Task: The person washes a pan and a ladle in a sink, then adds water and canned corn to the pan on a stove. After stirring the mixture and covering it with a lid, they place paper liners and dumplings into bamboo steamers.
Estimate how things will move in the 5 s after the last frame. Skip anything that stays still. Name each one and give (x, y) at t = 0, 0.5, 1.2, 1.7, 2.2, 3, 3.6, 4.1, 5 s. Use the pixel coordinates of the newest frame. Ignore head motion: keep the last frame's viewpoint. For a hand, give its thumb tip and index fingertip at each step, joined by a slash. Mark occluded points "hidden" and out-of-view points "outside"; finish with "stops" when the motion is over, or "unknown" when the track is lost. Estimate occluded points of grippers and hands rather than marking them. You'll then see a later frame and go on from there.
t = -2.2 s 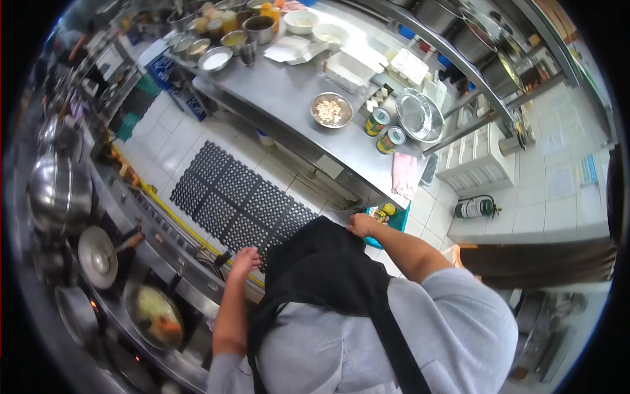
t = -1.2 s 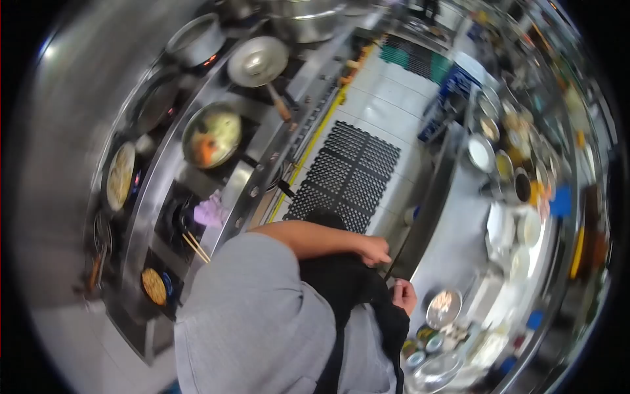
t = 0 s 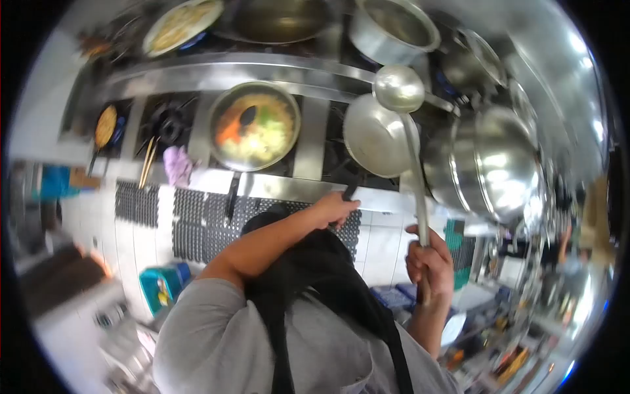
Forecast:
silver pan with black handle: (380, 136) (162, 150) (63, 256) (34, 208) (38, 143) (69, 98) (81, 93) (59, 89) (52, 123)
steel ladle with wooden handle: (415, 167) (206, 120) (55, 191) (62, 106) (72, 83) (76, 96) (84, 99) (82, 69) (51, 167)
left hand: (358, 207)/(348, 215) (181, 289)/(185, 295) (85, 283)/(88, 287) (45, 235)/(47, 241) (35, 177)/(35, 181) (56, 126)/(56, 129) (65, 118)/(63, 123) (46, 126)/(44, 126) (47, 178)/(47, 181)
right hand: (421, 251)/(410, 230) (238, 294)/(223, 253) (41, 216)/(45, 216) (50, 124)/(50, 124) (57, 102)/(57, 104) (56, 111)/(58, 113) (63, 113)/(65, 114) (63, 95)/(67, 83) (38, 199)/(39, 192)

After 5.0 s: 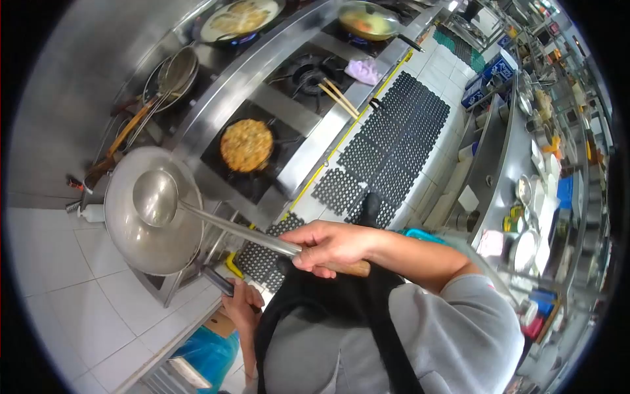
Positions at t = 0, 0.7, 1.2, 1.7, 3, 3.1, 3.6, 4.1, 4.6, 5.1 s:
silver pan with black handle: (154, 212) (317, 50) (304, 12) (360, 15) outside outside stops
steel ladle with wooden handle: (236, 230) (362, 95) (352, 48) (404, 48) outside outside outside outside outside outside
pair of wooden chopsticks: (339, 98) (337, 92) (366, 52) (374, 57) stops
purple cloth: (363, 71) (363, 71) (363, 71) (372, 73) (410, 8) stops
left hand: (236, 276)/(238, 285) (395, 125)/(393, 133) (378, 64)/(379, 72) (430, 59)/(432, 66) outside outside outside stops
right hand: (297, 263)/(278, 260) (356, 108)/(360, 105) (384, 55)/(386, 54) (383, 71)/(373, 69) outside outside outside outside outside outside

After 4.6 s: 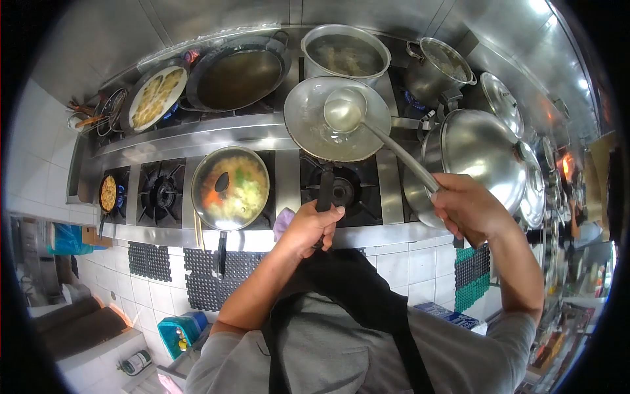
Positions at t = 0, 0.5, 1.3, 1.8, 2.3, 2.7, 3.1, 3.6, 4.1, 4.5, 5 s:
steel ladle with wooden handle: (399, 152) (401, 69) (405, 91) (409, 151) (392, 68) (381, 77) (405, 99) (413, 144) (391, 73) (385, 74) (401, 126)
right hand: (435, 200)/(428, 198) (429, 103)/(427, 93) (446, 109)/(431, 116) (449, 201)/(444, 198) (417, 104)/(416, 93) (408, 87)/(401, 94) (450, 118)/(434, 124) (461, 198)/(448, 187) (411, 102)/(415, 98) (411, 79)/(404, 87) (453, 152)/(432, 153)

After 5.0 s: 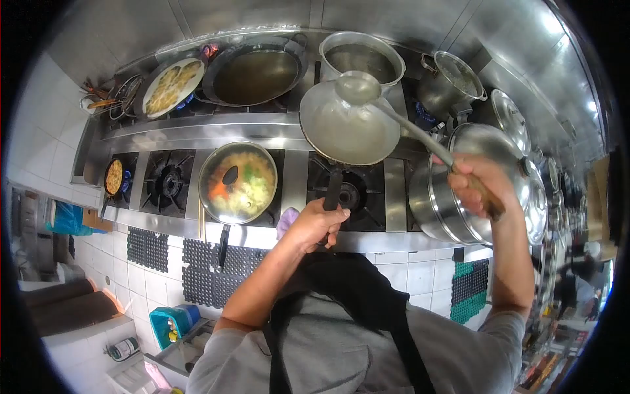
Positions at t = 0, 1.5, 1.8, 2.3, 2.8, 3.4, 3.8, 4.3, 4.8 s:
silver pan with black handle: (349, 123) (325, 125) (260, 142) (153, 190) (150, 181) stops
steel ladle with wooden handle: (412, 129) (391, 118) (327, 153) (173, 223) (207, 202) (319, 206) (325, 203) stops
left hand: (348, 210)/(338, 214) (324, 226)/(317, 224) (254, 256)/(251, 252) (152, 277)/(150, 274) (149, 245)/(150, 243) (153, 243)/(152, 241) (152, 238)/(150, 243) (161, 230)/(168, 234) (154, 231)/(167, 234)
right hand: (460, 159)/(440, 159) (433, 163)/(416, 155) (359, 258)/(354, 211) (181, 288)/(179, 269) (195, 281)/(197, 258) (298, 247)/(298, 245) (272, 320)/(290, 317) unknown

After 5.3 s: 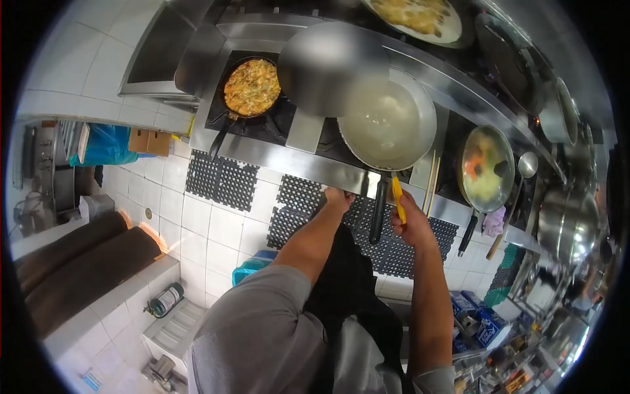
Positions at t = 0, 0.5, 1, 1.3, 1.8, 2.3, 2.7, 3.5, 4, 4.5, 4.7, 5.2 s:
yellow stove lighter: (398, 195) (397, 187) (414, 298) outside outside outside stops
small steel bowl: (336, 389) (336, 389) (336, 389) (336, 389) (336, 389) (362, 385) (477, 188) (400, 112) (361, 78) (173, 52) (179, 66) hidden
left hand: (335, 174)/(344, 177) (318, 200)/(309, 210) (335, 229)/(325, 232) (383, 263)/(374, 260) (397, 361)/(394, 357) (376, 382)/(377, 380) (467, 167)/(467, 163) (385, 103)/(384, 97) (348, 90)/(350, 84) (170, 70)/(162, 66) (169, 72)/(166, 67) (271, 275)/(270, 270)
right hand: (404, 196)/(397, 191) (402, 186)/(395, 188) (420, 316)/(417, 305) outside outside outside (406, 367)/(409, 363) (369, 347)/(373, 343) (313, 324)/(315, 322) (204, 296)/(204, 293) (181, 290)/(184, 291) (239, 367)/(244, 370)

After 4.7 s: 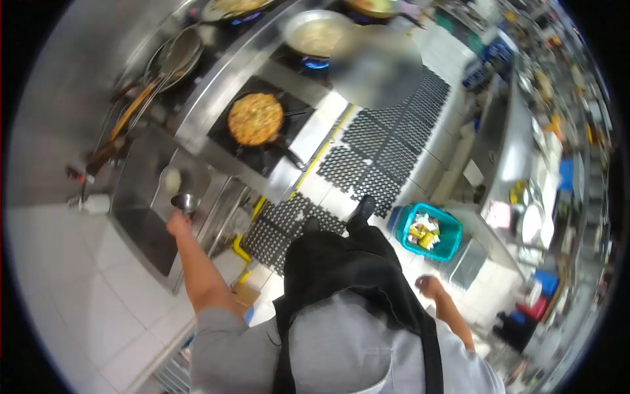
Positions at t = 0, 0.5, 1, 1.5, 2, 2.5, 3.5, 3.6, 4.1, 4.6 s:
green-labeled can of corn: (519, 198) (520, 189) (521, 179) (517, 122) (518, 160) (511, 188) (506, 158) (499, 138) (343, 28) (316, 37)
left hand: (185, 216)/(178, 217) (423, 114)/(418, 120) (506, 171)/(505, 162) (524, 129)/(525, 113) (522, 162)/(529, 153) (515, 191)/(524, 184) (511, 161)/(517, 148) (505, 143)/(508, 127) (361, 37)/(340, 17) (323, 38)/(313, 28)
right hand: (414, 286)/(416, 285) (503, 223)/(507, 222) (527, 174)/(536, 176) (533, 120)/(537, 114) (536, 157)/(540, 157) (528, 185)/(531, 185) (532, 142)/(529, 145) (523, 120)/(522, 122) (454, 62)/(448, 64) (456, 42)/(453, 45)

